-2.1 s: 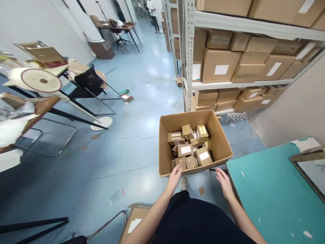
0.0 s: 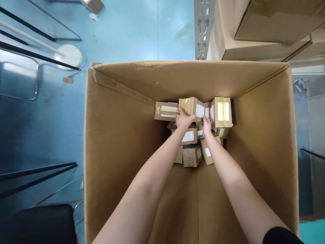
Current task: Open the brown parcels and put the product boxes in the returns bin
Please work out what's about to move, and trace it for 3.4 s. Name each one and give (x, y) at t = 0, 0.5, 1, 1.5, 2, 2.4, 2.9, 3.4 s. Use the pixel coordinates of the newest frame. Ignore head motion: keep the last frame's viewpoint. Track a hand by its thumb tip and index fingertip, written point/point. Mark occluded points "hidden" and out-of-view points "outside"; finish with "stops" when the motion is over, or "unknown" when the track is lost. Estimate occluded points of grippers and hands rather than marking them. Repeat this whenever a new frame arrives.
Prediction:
small brown parcel with white label: (192, 109) (185, 134) (193, 193) outside outside (310, 224) outside outside

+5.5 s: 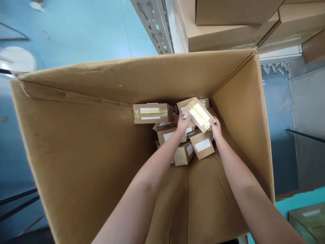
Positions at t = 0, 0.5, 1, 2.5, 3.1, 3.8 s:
small brown parcel with white label and yellow tape: (199, 115) (199, 123) (193, 155) outside outside outside
left hand: (192, 115)/(184, 110) (188, 114)/(187, 113) (158, 150)/(164, 150) outside outside outside

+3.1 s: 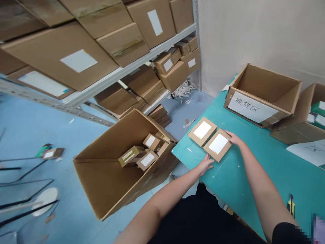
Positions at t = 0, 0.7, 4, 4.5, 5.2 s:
wider brown parcel with white label and yellow tape: (131, 156) (131, 156) (129, 159) (125, 160) (118, 166)
left hand: (216, 161)/(212, 151) (156, 176)/(160, 168) (109, 167)/(118, 165) (108, 169)/(115, 167) (91, 183)/(101, 175)
right hand: (226, 138)/(223, 132) (182, 153)/(184, 146) unknown

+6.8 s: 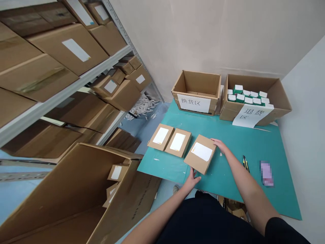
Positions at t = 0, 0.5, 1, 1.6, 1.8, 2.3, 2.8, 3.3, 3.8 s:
left hand: (202, 177)/(192, 162) (201, 173)/(194, 162) (196, 173)/(194, 166) (189, 172)/(189, 166) (189, 171)/(190, 166) (201, 167)/(200, 163) (205, 168)/(203, 164) (202, 169)/(200, 166) (198, 170)/(196, 168)
right hand: (212, 143)/(209, 140) (209, 138)/(208, 137) (211, 140)/(212, 137) (214, 166)/(216, 161) (221, 175)/(222, 170) (235, 177)/(233, 172) (252, 176)/(255, 173) (256, 175)/(262, 174) (240, 166)/(239, 161)

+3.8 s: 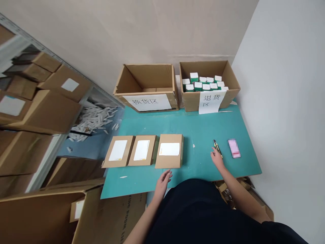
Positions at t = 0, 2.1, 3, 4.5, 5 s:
wider brown parcel with white label and yellow tape: (170, 151) (186, 152) (188, 151) stops
left hand: (169, 172)/(170, 170) (174, 155)/(173, 148) (170, 149)/(172, 149) (171, 152)/(173, 150) (176, 154)/(173, 147)
right hand: (212, 152)/(211, 147) (199, 151)/(201, 147) (206, 147)/(204, 145) (206, 149)/(204, 146) (206, 146)/(205, 142)

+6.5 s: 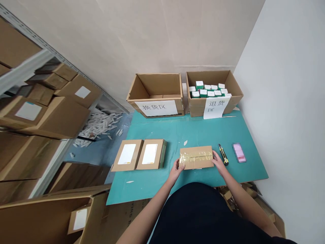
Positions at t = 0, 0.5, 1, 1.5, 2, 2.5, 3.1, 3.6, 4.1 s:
black and yellow utility knife: (223, 155) (222, 153) (222, 150) (197, 155) (190, 159) (190, 159) (191, 159) (193, 159) (196, 159)
right hand: (210, 159)/(210, 150) (223, 157)/(225, 153) (220, 154)/(220, 153) (205, 159)/(198, 153) (198, 160)/(190, 158) (196, 160)/(189, 158) (198, 158)/(190, 158) (201, 158)/(192, 158) (204, 159)/(195, 158)

